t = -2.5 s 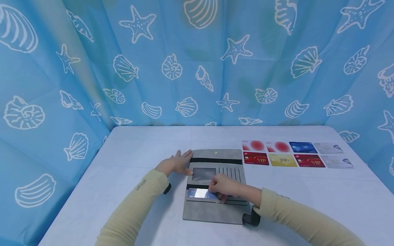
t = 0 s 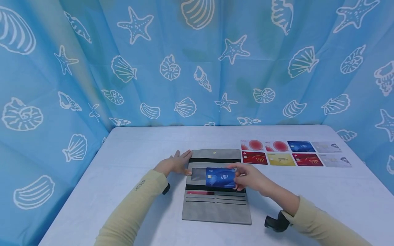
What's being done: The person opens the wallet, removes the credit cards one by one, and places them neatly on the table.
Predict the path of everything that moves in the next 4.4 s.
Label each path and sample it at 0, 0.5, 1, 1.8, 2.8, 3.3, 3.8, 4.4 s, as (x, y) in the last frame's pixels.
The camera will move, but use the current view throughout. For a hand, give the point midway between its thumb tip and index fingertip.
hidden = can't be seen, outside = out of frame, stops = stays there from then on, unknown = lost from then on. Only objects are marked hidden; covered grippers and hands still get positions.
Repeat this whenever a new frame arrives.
blue VIP card: (220, 178) (233, 174) (245, 173) (259, 173) stops
right hand: (231, 171) (242, 170) (256, 168) (269, 169) (267, 170) (265, 170) stops

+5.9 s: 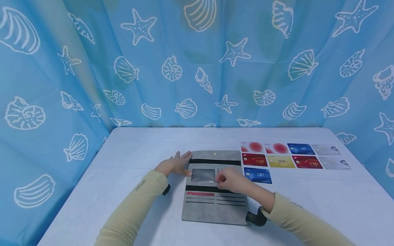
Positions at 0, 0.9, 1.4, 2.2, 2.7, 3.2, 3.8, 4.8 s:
red VIP card: (201, 194) (200, 193) (200, 193) (200, 191) (201, 188) (205, 179) (223, 174) (262, 171)
right hand: (218, 182) (210, 191) (210, 190) (210, 185) (211, 180) (215, 171) (232, 166) (268, 164)

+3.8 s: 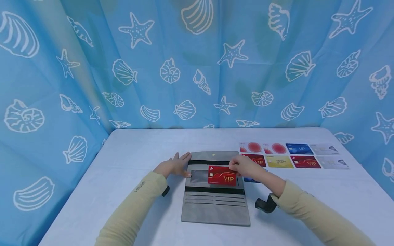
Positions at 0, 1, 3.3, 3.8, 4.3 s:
red VIP card: (222, 175) (261, 172) hidden hidden (285, 177)
right hand: (231, 167) (266, 164) unknown

